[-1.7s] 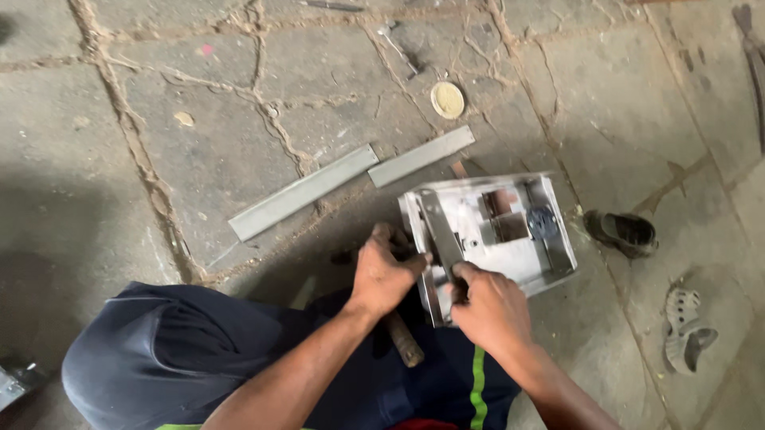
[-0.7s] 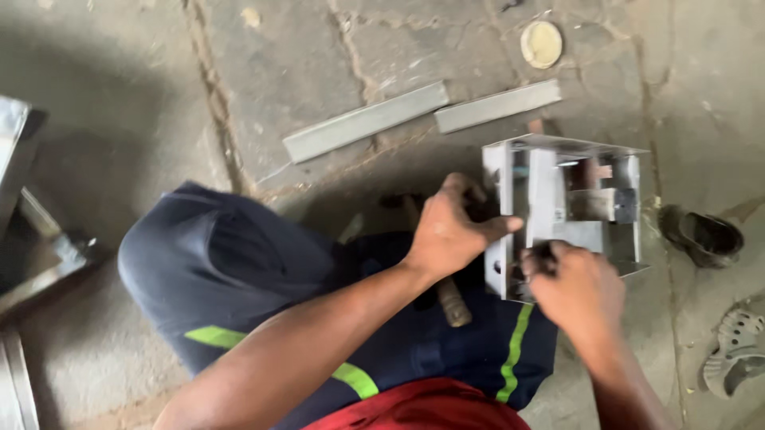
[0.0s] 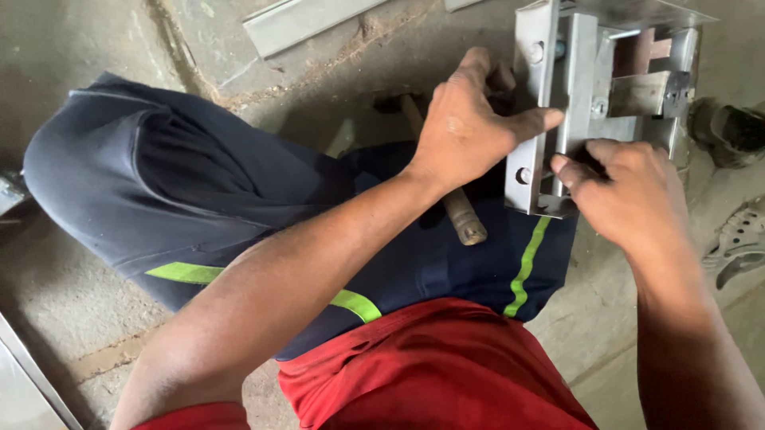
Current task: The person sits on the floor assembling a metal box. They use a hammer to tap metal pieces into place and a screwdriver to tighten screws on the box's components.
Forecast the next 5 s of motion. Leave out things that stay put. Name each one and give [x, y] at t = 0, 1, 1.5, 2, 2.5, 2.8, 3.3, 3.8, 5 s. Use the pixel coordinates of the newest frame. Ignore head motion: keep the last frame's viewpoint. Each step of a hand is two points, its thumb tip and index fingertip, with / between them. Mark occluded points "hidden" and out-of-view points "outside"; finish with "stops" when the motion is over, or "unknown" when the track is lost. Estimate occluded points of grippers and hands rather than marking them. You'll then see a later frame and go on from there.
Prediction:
open steel lock box: [604, 105] [619, 93] [568, 78] [554, 69] [554, 73] [557, 71] [573, 67] [577, 72] [614, 85]
steel sliding bar with two bolt pins: [577, 96] [583, 86] [589, 59] [590, 52] [586, 52] [583, 52] [594, 49] [599, 54] [586, 86]
left hand: [557, 120]/[500, 93] [557, 106]/[502, 88] [549, 89]/[494, 54] [554, 85]/[499, 51] [550, 86]/[497, 49] [545, 82]/[495, 53] [552, 81]/[501, 51] [555, 82]/[507, 48] [544, 99]/[506, 68]
right hand: [561, 159]/[581, 164] [560, 154]/[580, 151] [558, 152]/[577, 128] [566, 139]/[578, 137] [571, 135]/[594, 123] [570, 138]/[588, 127] [576, 138]/[590, 121] [587, 139]/[608, 137] [574, 154]/[604, 151]

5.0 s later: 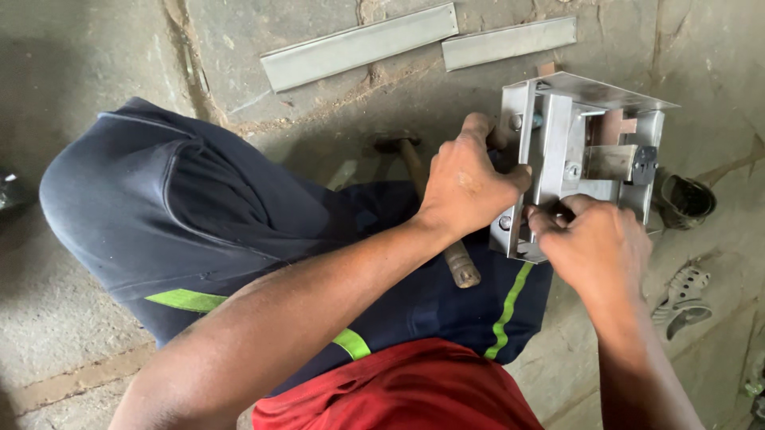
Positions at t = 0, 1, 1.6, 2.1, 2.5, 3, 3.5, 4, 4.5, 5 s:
open steel lock box: [580, 167] [579, 161] [584, 187] [550, 196] [546, 199] [544, 202] [546, 205] [533, 210] [532, 209] [518, 210]
steel sliding bar with two bolt pins: [553, 161] [549, 156] [501, 177] [479, 182] [480, 183] [487, 189] [476, 192] [490, 192] [477, 194] [477, 191]
left hand: [525, 172]/[492, 142] [524, 165]/[493, 134] [495, 167]/[476, 121] [472, 182]/[456, 167] [472, 186]/[457, 174] [470, 189]/[456, 182] [475, 190]/[458, 172] [456, 189]/[442, 184] [465, 193]/[450, 181] [451, 186]/[431, 186]
right hand: [543, 217]/[567, 216] [537, 218]/[554, 209] [510, 224]/[494, 214] [487, 224]/[503, 235] [479, 227]/[498, 239] [483, 234]/[501, 248] [474, 238]/[467, 243] [481, 240]/[495, 252] [470, 242]/[499, 252] [470, 239]/[487, 251]

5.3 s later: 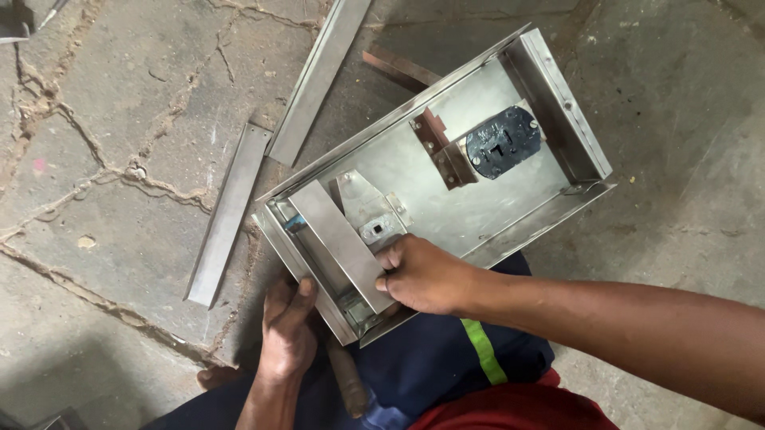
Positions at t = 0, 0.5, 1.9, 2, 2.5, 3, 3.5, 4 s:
open steel lock box: [433, 185] [433, 184] [444, 189] [448, 191] [414, 190] [333, 229] [273, 271] [296, 259]
steel sliding bar with two bolt pins: [343, 246] [343, 246] [348, 255] [352, 254] [352, 229] [354, 204] [356, 188] [358, 196]
left hand: [308, 279]/[320, 265] [310, 281]/[321, 258] [318, 288]/[333, 275] [322, 289]/[336, 278] [346, 281]/[340, 258] [330, 300]/[316, 272] [292, 325]/[284, 283] [321, 312]/[294, 275]
right hand: [378, 285]/[397, 285] [381, 286]/[399, 287] [383, 290]/[389, 301] [381, 291]/[399, 302] [378, 306]/[405, 288] [396, 260]/[419, 226] [408, 254]/[416, 208] [391, 253]/[408, 223]

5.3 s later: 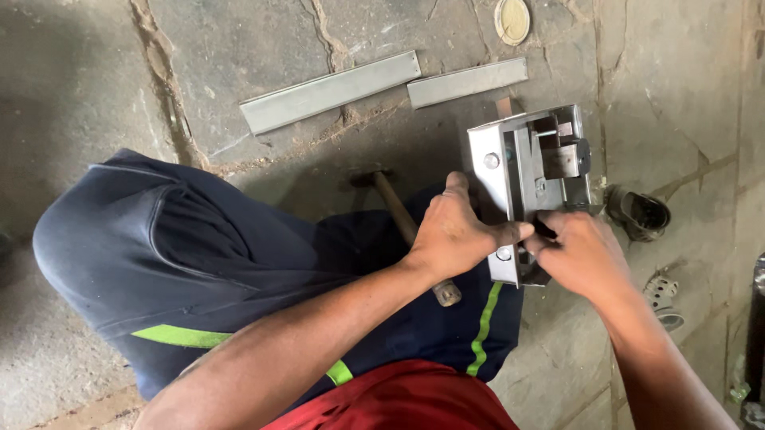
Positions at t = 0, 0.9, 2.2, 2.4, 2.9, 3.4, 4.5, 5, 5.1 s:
open steel lock box: [530, 193] [524, 192] [535, 187] [539, 187] [538, 183] [543, 188] [544, 203] [515, 191] [507, 190]
steel sliding bar with two bolt pins: [526, 183] [519, 181] [476, 193] [480, 193] [470, 190] [465, 200] [482, 208] [523, 194] [528, 194]
left hand: [525, 232]/[467, 198] [515, 225]/[463, 197] [476, 227]/[444, 204] [483, 226]/[453, 202] [480, 227]/[450, 195] [482, 226]/[458, 184] [484, 226]/[447, 197] [488, 222]/[451, 188] [494, 226]/[453, 200]
right hand: [519, 235]/[527, 224] [517, 234]/[524, 220] [477, 232]/[501, 237] [472, 234]/[497, 237] [479, 240]/[497, 240] [479, 241]/[470, 243] [497, 242]/[485, 235] [524, 240]/[514, 232] [530, 240]/[519, 235]

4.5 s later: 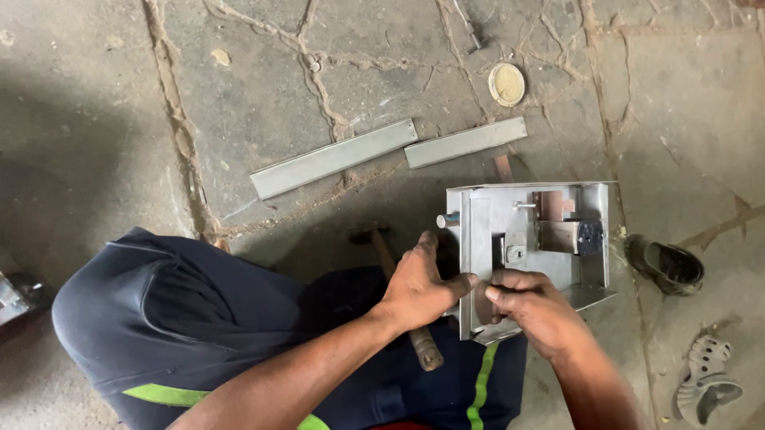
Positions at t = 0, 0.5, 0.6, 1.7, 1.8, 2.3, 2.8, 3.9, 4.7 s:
open steel lock box: [530, 257] [496, 247] [487, 245] [482, 237] [479, 240] [475, 240] [470, 239] [467, 242] [460, 248]
steel sliding bar with two bolt pins: [480, 260] [520, 246] [523, 247] [552, 233] [548, 231] [546, 230] [542, 231] [548, 232] [465, 231]
right hand: [496, 295]/[485, 287] [524, 292]/[514, 285] [528, 292]/[518, 287] [540, 300]/[527, 297] [540, 300]/[528, 296] [544, 305]/[554, 308] [547, 302]/[540, 297] [581, 292]/[579, 292] [542, 354]/[516, 341]

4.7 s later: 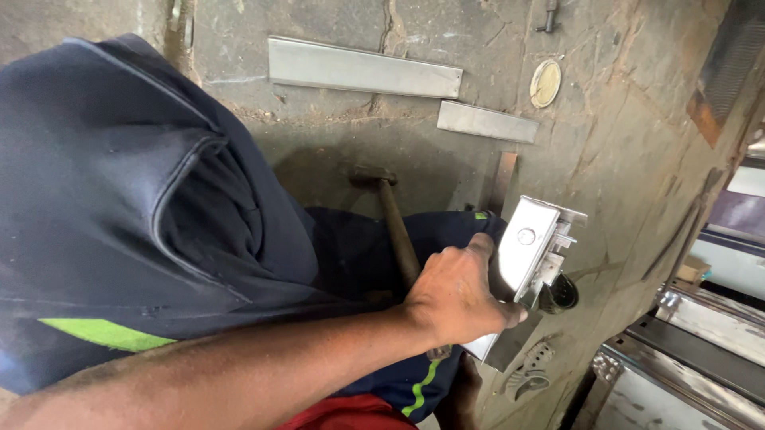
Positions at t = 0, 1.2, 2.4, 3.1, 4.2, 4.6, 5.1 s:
open steel lock box: [524, 277] [524, 280] [535, 282] [531, 279] [544, 299] [510, 284] [514, 283]
steel sliding bar with two bolt pins: [540, 263] [540, 261] [543, 268] [534, 268] [503, 272] [494, 273] [480, 261]
left hand: [519, 311]/[478, 269] [510, 315]/[472, 270] [516, 317]/[479, 274] [508, 313]/[474, 266] [572, 323]/[516, 274] [522, 296]/[497, 266] [535, 295]/[522, 267]
right hand: [466, 354]/[445, 334] [566, 357]/[557, 347] [509, 321]/[510, 309] [502, 321]/[505, 305] [513, 329]/[505, 315] [491, 319]/[487, 303] [471, 307]/[473, 296]

